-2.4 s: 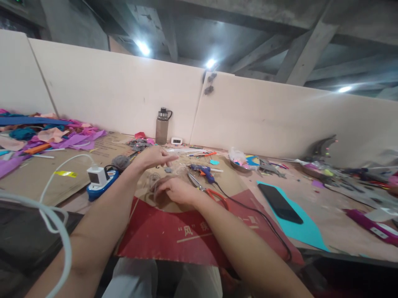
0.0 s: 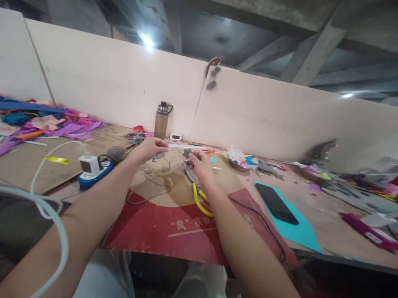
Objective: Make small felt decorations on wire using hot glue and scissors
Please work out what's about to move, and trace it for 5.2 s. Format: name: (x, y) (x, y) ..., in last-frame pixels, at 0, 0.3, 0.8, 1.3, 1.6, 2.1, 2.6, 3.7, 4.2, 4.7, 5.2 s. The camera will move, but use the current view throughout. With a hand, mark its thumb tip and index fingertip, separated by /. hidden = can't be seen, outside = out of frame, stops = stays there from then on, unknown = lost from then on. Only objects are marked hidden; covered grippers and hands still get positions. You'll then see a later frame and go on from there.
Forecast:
small gray felt piece: (187, 153) (188, 152) (188, 151) (187, 154) (188, 155) (188, 154) (186, 155) (184, 152) (174, 144) stops
gray animal-shaped felt cutout: (159, 155) (155, 155) (148, 154) stops
left hand: (170, 151)/(168, 149) (166, 148)/(164, 142) (187, 156)/(186, 156) (187, 158)/(188, 158) (187, 160)/(189, 160) (188, 156)/(189, 157) (188, 156)/(188, 156) (183, 151)/(183, 152) (172, 145)/(173, 145) (169, 142)/(168, 142) (171, 143)/(169, 144)
right hand: (190, 154)/(191, 156) (191, 152)/(192, 152) (190, 153)/(192, 152) (190, 155)/(190, 155) (191, 157)/(191, 157) (191, 155)/(190, 157) (191, 155)/(190, 154) (196, 155)/(191, 154) (201, 169)/(201, 175) (204, 198)/(199, 192) unknown

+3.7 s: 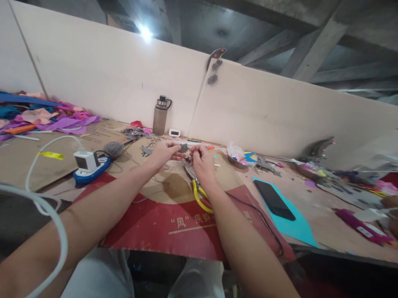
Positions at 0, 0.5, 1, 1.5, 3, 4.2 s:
scissors with yellow and red handles: (195, 184) (195, 184) (195, 185) hidden (189, 157) (205, 151)
small gray felt piece: (184, 148) (174, 140) (170, 137) (172, 139) (173, 139) (180, 140)
left hand: (183, 147)/(182, 148) (171, 141)/(172, 141) (168, 138)/(167, 138) (170, 138)/(168, 140) (175, 139)/(175, 140) (177, 141)/(175, 142)
right hand: (196, 152)/(191, 150) (201, 166)/(201, 172) (204, 195)/(199, 189) unknown

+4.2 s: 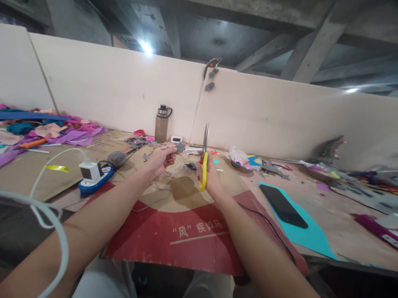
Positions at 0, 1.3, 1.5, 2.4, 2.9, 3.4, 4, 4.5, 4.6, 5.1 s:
scissors with yellow and red handles: (205, 157) (207, 157) (207, 157) (194, 165) stops
small gray felt piece: (180, 147) (190, 158) (192, 158) (172, 143) stops
left hand: (178, 149)/(176, 149) (188, 161)/(187, 151) (191, 162)/(189, 158) (173, 144)/(171, 145) stops
right hand: (196, 163)/(198, 153) (194, 161)/(200, 153) (193, 162)/(199, 154) (193, 168)/(192, 163) stops

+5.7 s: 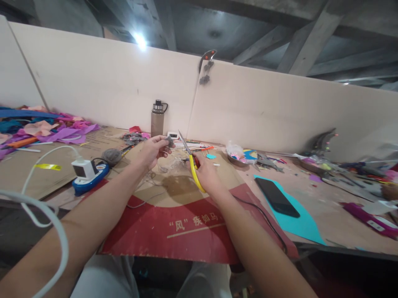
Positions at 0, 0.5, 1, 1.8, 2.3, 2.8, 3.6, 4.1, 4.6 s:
right hand: (190, 163)/(188, 158) (185, 165)/(187, 168) (184, 165)/(186, 170) (187, 162)/(188, 160) stops

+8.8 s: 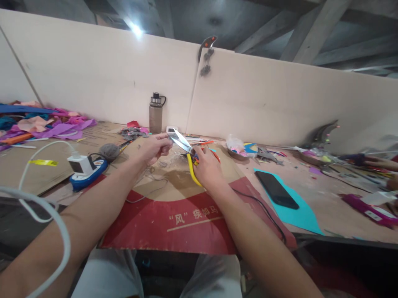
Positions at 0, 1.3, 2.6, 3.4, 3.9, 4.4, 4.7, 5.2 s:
scissors with yellow and red handles: (190, 155) (195, 152) (187, 174) stops
small gray felt piece: (172, 137) (170, 134) (181, 148) (177, 140) (177, 142) (179, 147) (175, 141) (177, 142)
left hand: (173, 144)/(171, 143) (171, 140)/(169, 138) (182, 153)/(186, 151) (180, 146)/(175, 150) (178, 147)/(172, 151) (182, 153)/(176, 155) (181, 148)/(176, 148) (183, 147)/(178, 150)
right hand: (194, 160)/(193, 152) (193, 156)/(193, 150) (180, 156)/(179, 160) (180, 149)/(180, 148) (178, 148)/(180, 149) (180, 152)/(186, 154) (183, 148)/(185, 153) (183, 149)/(184, 149)

